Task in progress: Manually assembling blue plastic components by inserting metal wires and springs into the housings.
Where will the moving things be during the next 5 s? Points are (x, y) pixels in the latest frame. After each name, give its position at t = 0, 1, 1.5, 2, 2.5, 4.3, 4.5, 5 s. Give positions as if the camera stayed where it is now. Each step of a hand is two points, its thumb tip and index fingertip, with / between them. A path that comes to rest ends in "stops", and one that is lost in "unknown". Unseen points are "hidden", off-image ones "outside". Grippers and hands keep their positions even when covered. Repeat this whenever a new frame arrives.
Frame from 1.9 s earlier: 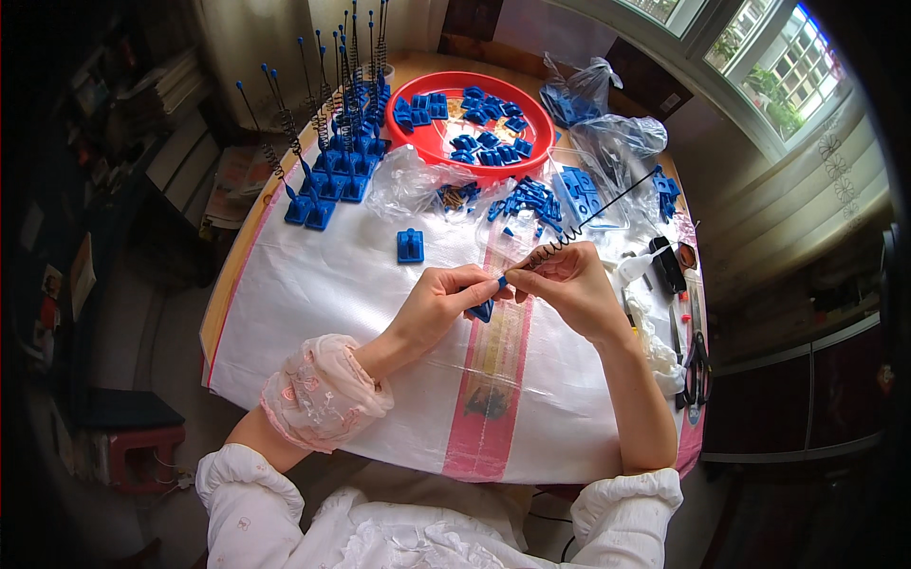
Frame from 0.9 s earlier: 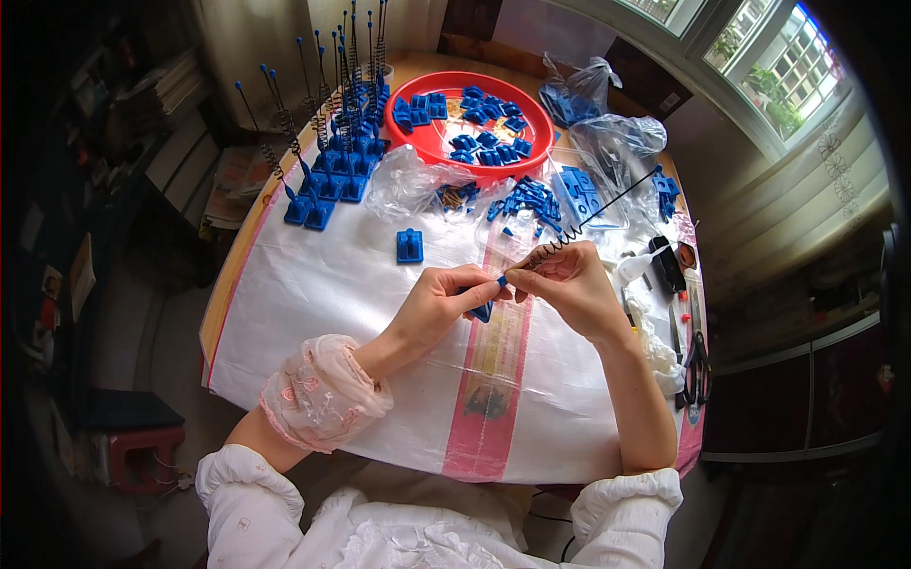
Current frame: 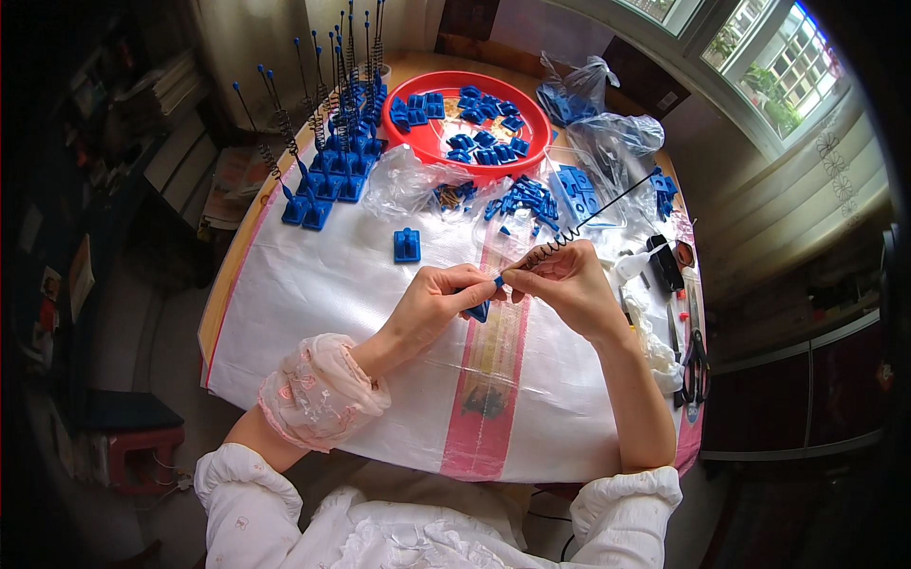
left hand: (494, 287)/(505, 294) (496, 288)/(508, 292) (489, 280)/(508, 287) (477, 266)/(489, 273) (481, 266)/(489, 276) (481, 273)/(482, 269) stops

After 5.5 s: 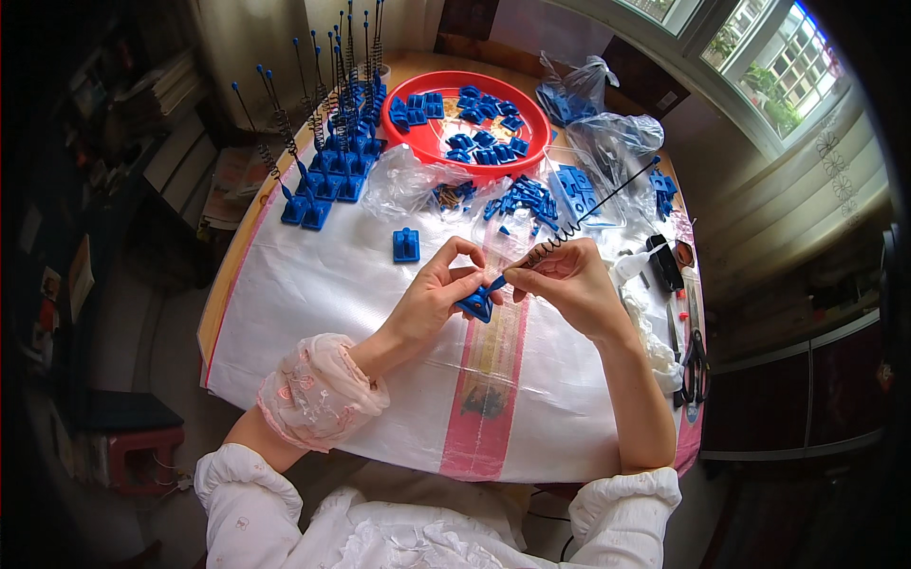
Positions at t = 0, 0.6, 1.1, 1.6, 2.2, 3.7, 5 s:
blue plastic base with stem: (477, 303) (478, 303) (478, 306) (466, 288) stops
left hand: (483, 272)/(482, 264) (484, 274)/(482, 268) (489, 279)/(501, 281) (493, 285)/(497, 278) stops

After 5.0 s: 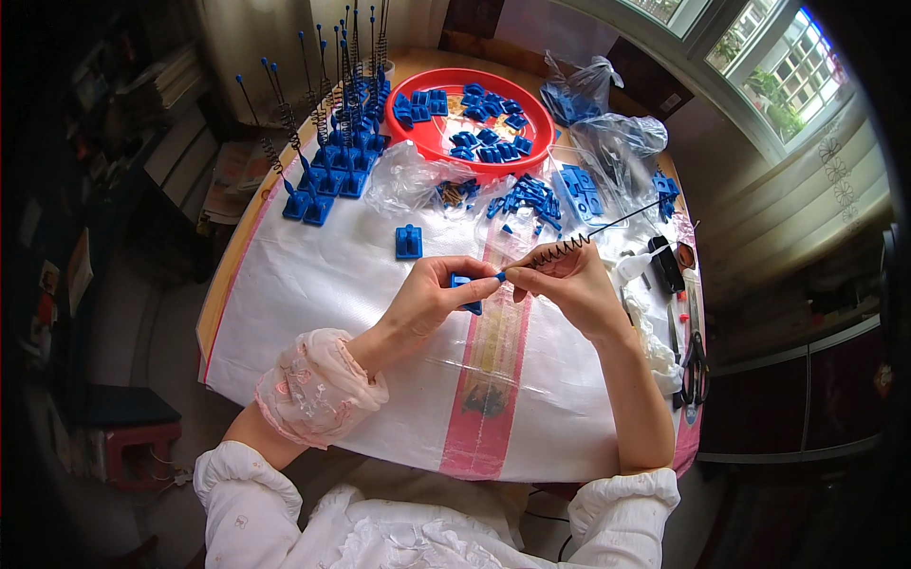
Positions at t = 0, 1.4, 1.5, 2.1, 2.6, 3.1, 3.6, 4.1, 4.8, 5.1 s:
blue plastic base with stem: (464, 289) (466, 289) (467, 288) (468, 288) (471, 297) (473, 305) (469, 306) (466, 301) (469, 285) (467, 282)
black coiled spring wire: (582, 239) (585, 237) (585, 237) (586, 236) (585, 234) (582, 229) (565, 224) (538, 231) (570, 217) (575, 224)
left hand: (493, 286)/(497, 278) (493, 286)/(498, 277) (493, 286)/(498, 277) (493, 286)/(499, 277) (482, 267)/(499, 272) (491, 280)/(498, 280) (485, 276)/(493, 298) (481, 271)/(488, 294) (493, 287)/(498, 270) (493, 283)/(496, 261)

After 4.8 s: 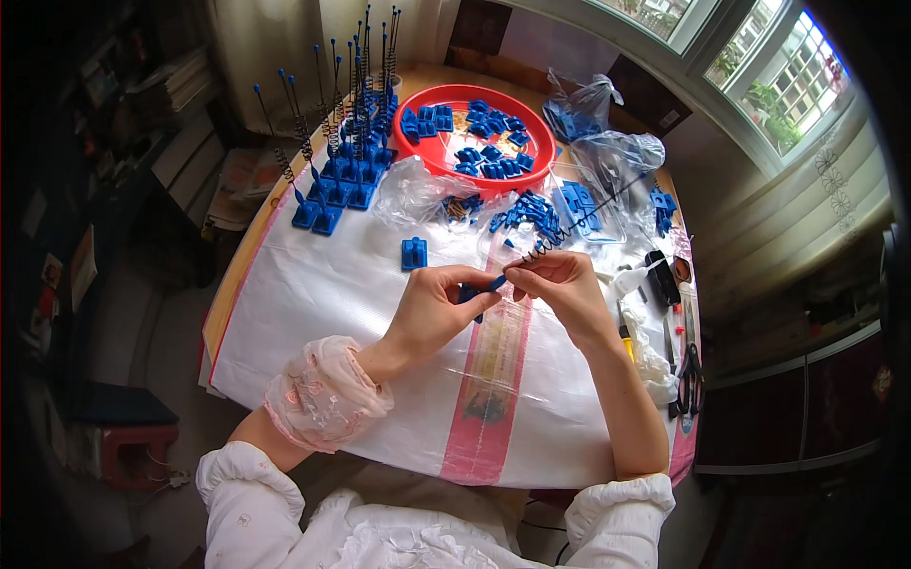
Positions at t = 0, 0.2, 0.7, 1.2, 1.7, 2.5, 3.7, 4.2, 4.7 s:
blue plastic base with stem: (471, 296) (469, 293) (482, 317) (482, 319) (483, 317) (474, 313) (475, 312) (482, 312) (479, 319)
left hand: (494, 298)/(499, 282) (494, 294)/(498, 273) (499, 292)/(509, 285) (497, 288)/(507, 287) (495, 294)/(508, 293) (493, 282)/(500, 288) (487, 279)/(499, 293) (494, 290)/(506, 293) (499, 293)/(509, 298)

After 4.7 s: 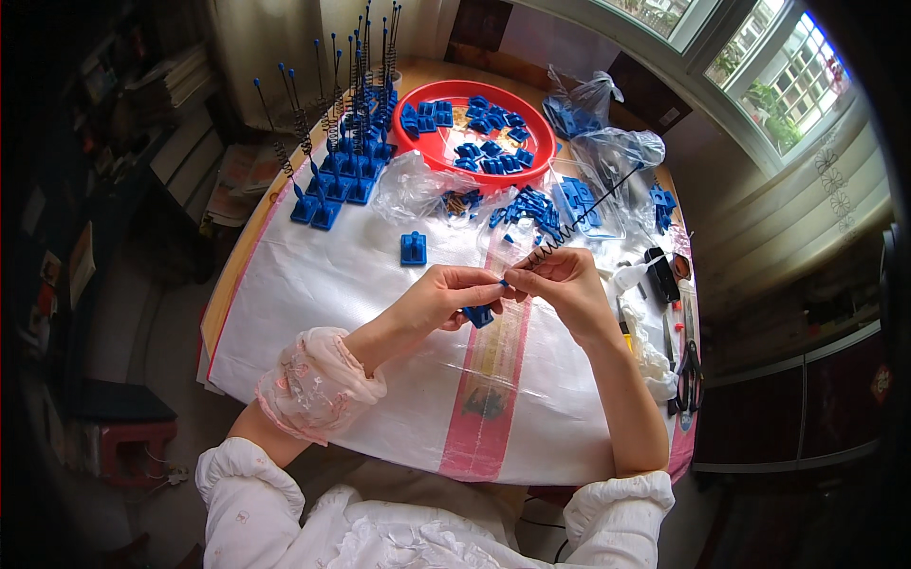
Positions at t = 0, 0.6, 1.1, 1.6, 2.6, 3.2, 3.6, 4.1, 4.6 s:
left hand: (498, 288)/(509, 293) (493, 277)/(505, 293) (497, 282)/(508, 291) (494, 276)/(505, 288) (494, 286)/(502, 281) stops

